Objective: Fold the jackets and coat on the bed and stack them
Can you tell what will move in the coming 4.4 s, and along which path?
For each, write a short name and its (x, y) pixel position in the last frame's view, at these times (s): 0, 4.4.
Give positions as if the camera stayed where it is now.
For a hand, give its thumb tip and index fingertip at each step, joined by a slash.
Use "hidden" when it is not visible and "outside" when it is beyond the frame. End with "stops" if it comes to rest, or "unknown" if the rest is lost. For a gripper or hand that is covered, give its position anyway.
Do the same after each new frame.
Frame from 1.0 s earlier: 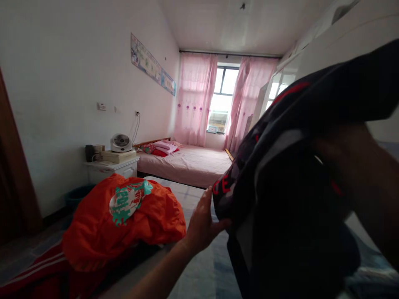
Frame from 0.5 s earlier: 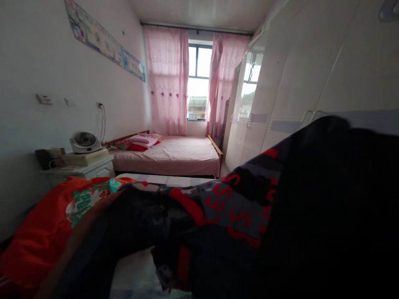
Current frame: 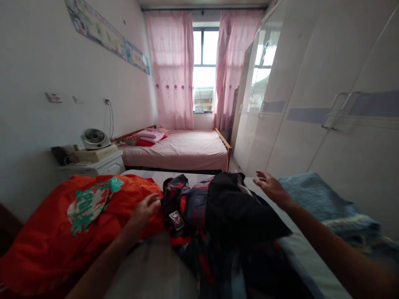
black jacket with red lettering: (224, 228) (200, 237)
right hand: (252, 179)/(251, 175) (269, 237)/(263, 236)

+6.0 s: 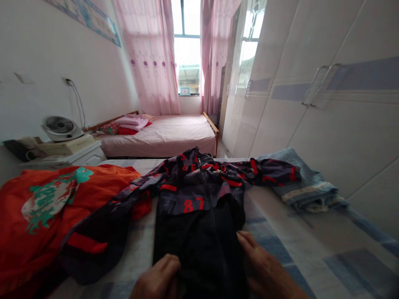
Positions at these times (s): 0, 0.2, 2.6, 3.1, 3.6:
black jacket with red lettering: (196, 212) (194, 214) (231, 167) (219, 201) (212, 221)
left hand: (173, 271)/(182, 271) (149, 248)/(152, 243) (84, 177)/(108, 154) unknown
right hand: (244, 272)/(228, 237) (234, 273)/(228, 237) (383, 160)/(373, 144) unknown

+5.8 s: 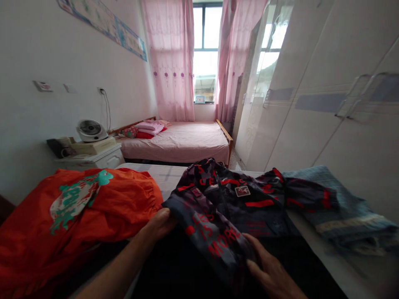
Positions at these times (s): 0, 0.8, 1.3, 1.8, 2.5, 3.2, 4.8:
black jacket with red lettering: (228, 228) (231, 219) (231, 220) (226, 230) (221, 227) (221, 218) (216, 206)
left hand: (178, 208)/(186, 208) (205, 212)/(207, 201) (209, 220)/(211, 206) unknown
right hand: (249, 259)/(242, 234) (291, 190)/(290, 182) (318, 163)/(321, 162) (223, 209)/(216, 198) (274, 215)/(262, 210) (237, 209)/(232, 199) (220, 181)/(218, 178)

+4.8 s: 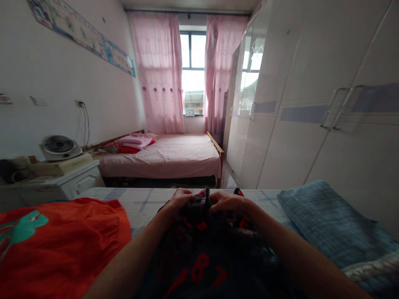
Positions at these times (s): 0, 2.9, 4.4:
black jacket with red lettering: (206, 249) (205, 274) (205, 276)
left hand: (198, 189)/(195, 192) (188, 222)/(182, 232) (185, 203)/(182, 197)
right hand: (210, 209)/(207, 205) (228, 225)/(230, 235) (225, 209)/(226, 203)

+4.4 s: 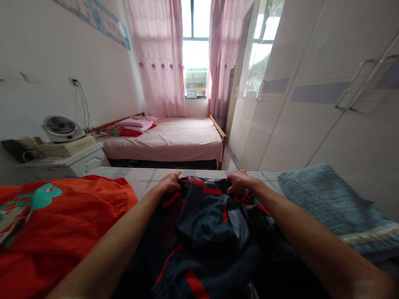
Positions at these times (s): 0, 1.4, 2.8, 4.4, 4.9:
black jacket with red lettering: (206, 241) outside outside outside outside

